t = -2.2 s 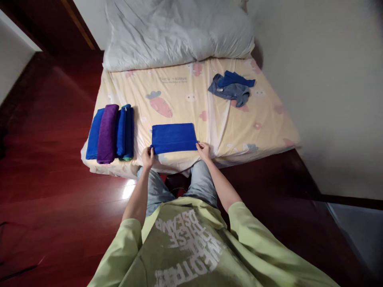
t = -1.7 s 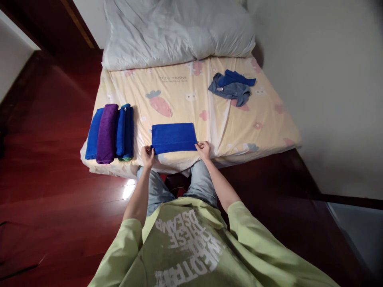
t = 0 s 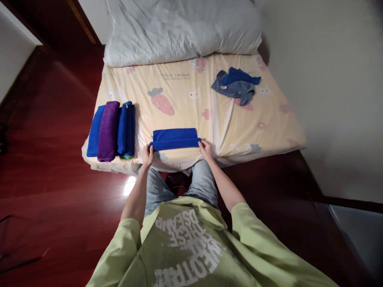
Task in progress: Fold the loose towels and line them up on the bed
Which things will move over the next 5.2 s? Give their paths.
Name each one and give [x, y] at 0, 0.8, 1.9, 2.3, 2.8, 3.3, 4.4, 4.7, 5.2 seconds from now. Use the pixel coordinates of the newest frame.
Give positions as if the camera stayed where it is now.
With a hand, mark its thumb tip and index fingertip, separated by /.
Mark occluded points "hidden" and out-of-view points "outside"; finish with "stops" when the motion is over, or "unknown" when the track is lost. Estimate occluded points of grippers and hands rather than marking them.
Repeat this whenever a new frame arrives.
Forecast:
royal blue towel: [175, 140] [175, 140] [175, 141] [175, 141] [176, 140] [175, 144] [177, 144] [177, 148] [161, 153]
left hand: [152, 145]/[153, 147] [154, 147]/[153, 146] [154, 149]/[157, 147] [158, 153]/[158, 145] [154, 146]/[154, 147] [152, 144]/[153, 147] [156, 148]/[160, 146] [156, 159]/[160, 157] [149, 178]/[154, 173]
right hand: [198, 141]/[199, 145] [197, 142]/[198, 146] [198, 144]/[194, 142] [199, 150]/[194, 142] [198, 142]/[198, 143] [197, 140]/[199, 145] [197, 147]/[193, 143] [196, 144]/[192, 141] [173, 134]/[168, 133]

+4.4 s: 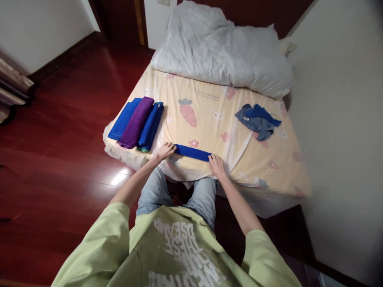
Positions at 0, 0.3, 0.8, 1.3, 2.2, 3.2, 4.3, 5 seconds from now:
royal blue towel: [192, 153] [191, 157] [177, 156] [166, 134] [161, 128] stops
long teal-blue towel: [263, 115] [263, 115] [263, 115] [263, 115] [263, 115] [263, 115] [264, 113] [232, 165]
left hand: [173, 150]/[176, 150] [170, 160]/[173, 160] [158, 175]/[164, 172] [157, 152]/[162, 149] [158, 154]/[164, 148] [222, 157]/[221, 154] [219, 160]/[220, 158] [223, 161]/[223, 158]
right hand: [210, 162]/[207, 158] [210, 160]/[206, 155] [193, 143]/[188, 140] [172, 114]/[167, 115] [190, 143]/[187, 136] [235, 156]/[233, 150] [252, 111]/[252, 111] [261, 174]/[259, 173]

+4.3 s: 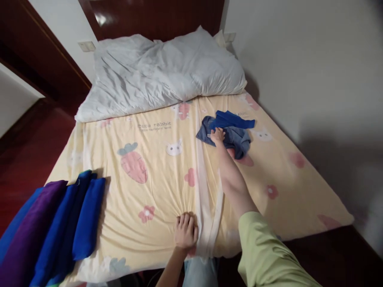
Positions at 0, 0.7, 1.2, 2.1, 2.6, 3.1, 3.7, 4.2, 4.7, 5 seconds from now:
long teal-blue towel: [230, 121] [211, 241] [206, 260] outside outside hidden hidden outside outside outside
crumpled grey towel: [230, 140] [230, 140] [230, 140] [230, 140] [215, 159] [243, 131] [229, 155] stops
left hand: [193, 225]/[195, 219] [195, 236]/[195, 226] outside outside unknown
right hand: [212, 130]/[214, 128] outside outside outside/[237, 284] [219, 185]/[227, 170] [247, 146]/[245, 142] outside outside [269, 263]/[262, 242] outside/[366, 256]

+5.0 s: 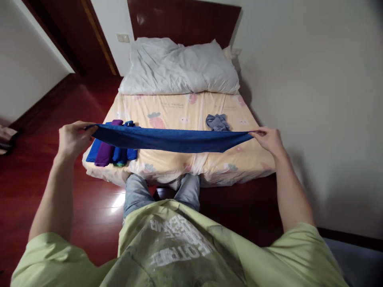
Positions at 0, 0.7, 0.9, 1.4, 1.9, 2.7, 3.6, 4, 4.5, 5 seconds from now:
long teal-blue towel: [174, 140] [181, 142] [185, 140] [186, 125] [183, 151] [179, 150] [179, 150] [179, 150] [183, 153] [183, 150]
left hand: [98, 125]/[97, 126] [114, 122]/[112, 122] [127, 113]/[122, 114] [122, 125]/[122, 121] [148, 163]/[147, 165] [179, 163]/[181, 154] [179, 164]/[181, 155] [177, 159]/[180, 153] [150, 134]/[148, 136] [157, 137]/[154, 132]
right hand: [248, 131]/[249, 131] [256, 132]/[257, 132] [254, 126]/[253, 125] [250, 136]/[248, 133] [227, 169]/[224, 168] [212, 126]/[213, 122] [214, 141]/[215, 138] [210, 145]/[212, 140] [219, 140]/[218, 141] [213, 140]/[215, 137]

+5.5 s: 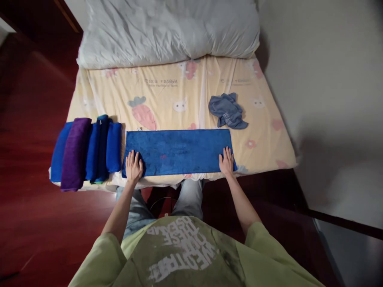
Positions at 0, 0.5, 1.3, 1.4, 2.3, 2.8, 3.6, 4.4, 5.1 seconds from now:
left hand: [142, 161]/[139, 152] [145, 199]/[147, 189] [150, 211]/[154, 206] [150, 212]/[154, 207] [152, 210]/[156, 208] [177, 144]/[181, 143] [183, 131]/[183, 129] [182, 131]/[182, 130] [165, 103]/[163, 104]
right hand: [221, 157]/[224, 149] [204, 180]/[203, 175] [185, 179]/[186, 179] [184, 179]/[184, 178] [183, 173]/[183, 172] unknown

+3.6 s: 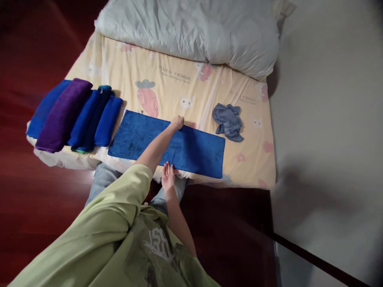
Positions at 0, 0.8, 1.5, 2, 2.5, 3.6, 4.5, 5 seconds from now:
long teal-blue towel: [171, 146] [172, 146] [172, 142] [159, 90] [123, 154] [149, 118] [152, 140] [153, 141]
left hand: [182, 125]/[183, 124] [181, 125]/[182, 124] [174, 87]/[172, 88] unknown
right hand: [172, 166]/[168, 163] [172, 167]/[169, 165] [209, 160]/[202, 162] [319, 49]/[272, 97] [238, 139]/[236, 150] [176, 149]/[181, 152] [170, 162]/[172, 168] unknown

